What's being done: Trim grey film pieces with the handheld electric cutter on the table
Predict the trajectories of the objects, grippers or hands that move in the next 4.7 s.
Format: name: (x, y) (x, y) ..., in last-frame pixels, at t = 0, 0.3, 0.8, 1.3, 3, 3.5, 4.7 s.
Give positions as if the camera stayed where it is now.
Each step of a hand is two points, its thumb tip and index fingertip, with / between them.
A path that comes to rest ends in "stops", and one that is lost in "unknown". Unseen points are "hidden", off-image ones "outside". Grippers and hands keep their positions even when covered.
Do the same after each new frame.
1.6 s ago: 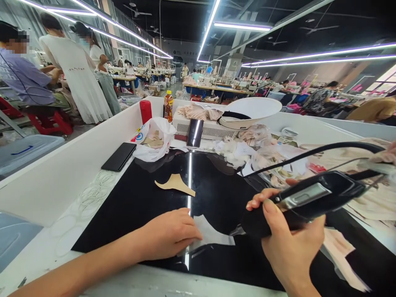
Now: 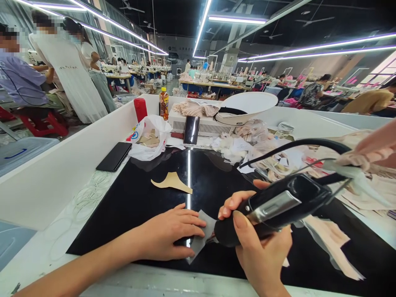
black handheld electric cutter: (272, 210) (272, 216) (269, 223) (270, 221) (288, 219) (292, 194) (293, 191)
translucent grey film piece: (201, 233) (202, 234) (202, 233) (202, 233) (205, 227) (205, 228) (203, 230)
left hand: (191, 259)/(208, 241) (191, 265)/(211, 240) (192, 267)/(211, 240) (194, 264)/(211, 239) (200, 253)/(213, 234) (203, 266)/(212, 225) (198, 264)/(212, 228)
right hand: (232, 205)/(256, 184) (233, 211)/(255, 188) (232, 218)/(254, 192) (233, 215)/(255, 190) (246, 201)/(263, 187) (249, 191)/(276, 173) (244, 186)/(264, 184)

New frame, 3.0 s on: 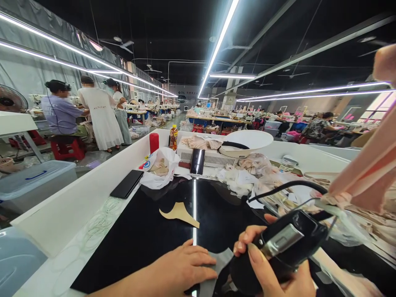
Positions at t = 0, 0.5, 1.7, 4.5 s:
black handheld electric cutter: (280, 247) (283, 229) (280, 227) (300, 220)
translucent grey film piece: (214, 269) (216, 270) (215, 271) (190, 246)
left hand: outside/(223, 280) outside/(222, 268) outside/(222, 272) (194, 244)/(195, 225)
right hand: (250, 233)/(266, 221) (253, 224)/(275, 207) (249, 219)/(267, 218) unknown

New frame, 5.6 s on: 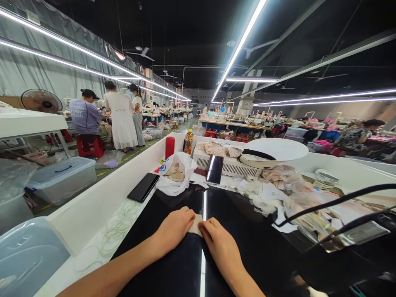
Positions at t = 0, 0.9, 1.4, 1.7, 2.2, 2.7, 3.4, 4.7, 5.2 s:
translucent grey film piece: (196, 224) (196, 223) (201, 227) (215, 231) stops
left hand: (192, 219)/(194, 223) (189, 215)/(191, 218) (192, 211)/(194, 212) (205, 227)/(210, 228) outside outside outside outside outside
right hand: (203, 226)/(200, 232) (205, 226)/(201, 229) (228, 278)/(223, 281) unknown

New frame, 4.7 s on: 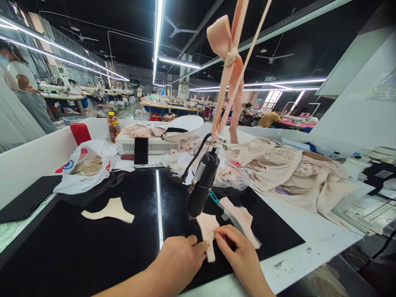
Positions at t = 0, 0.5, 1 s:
translucent grey film piece: (208, 229) (228, 175) (193, 264)
left hand: (200, 254)/(204, 249) (202, 254)/(205, 251) (188, 229)/(194, 242)
right hand: (216, 233)/(213, 238) (242, 180)/(237, 181) (212, 245)/(202, 261)

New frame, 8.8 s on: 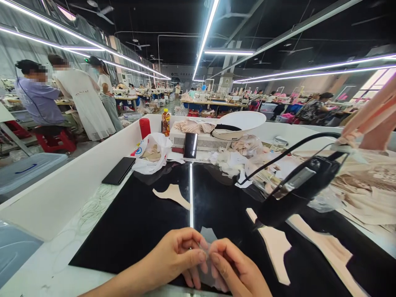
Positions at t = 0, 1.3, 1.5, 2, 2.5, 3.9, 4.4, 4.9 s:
black handheld electric cutter: (296, 192) (296, 192) (296, 192) (296, 192) (296, 192) (296, 192) (296, 192) (283, 186)
translucent grey film piece: (206, 256) (207, 246) (207, 246) (207, 246) (207, 246) (211, 246) (217, 248) (219, 249)
left hand: (210, 253)/(206, 252) (198, 239)/(195, 245) (199, 240)/(195, 244) (198, 240)/(195, 245) (198, 240)/(195, 245) (209, 253)/(212, 249) (217, 257)/(209, 252) (218, 260)/(211, 254)
right hand: (211, 250)/(212, 269) (220, 246)/(213, 244) (220, 245)/(212, 243) (219, 246)/(212, 244) (219, 248)/(213, 245) (218, 248)/(213, 247) unknown

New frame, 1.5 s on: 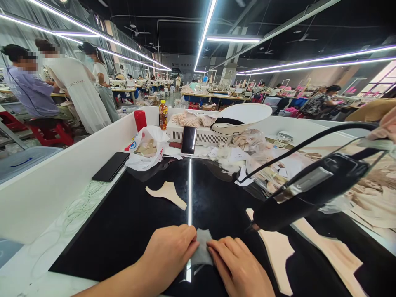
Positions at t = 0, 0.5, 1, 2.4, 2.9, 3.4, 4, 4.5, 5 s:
black handheld electric cutter: (308, 192) (308, 192) (308, 192) (308, 192) (308, 192) (292, 189) (258, 198) stops
translucent grey film piece: (202, 248) (202, 248) (203, 248) (207, 248) (213, 250) (214, 251) (220, 263) stops
left hand: (193, 241)/(190, 246) (193, 242)/(189, 247) (193, 241)/(190, 247) (203, 257)/(208, 252) (212, 261)/(204, 254) (213, 264)/(206, 256) (215, 273)/(209, 263) stops

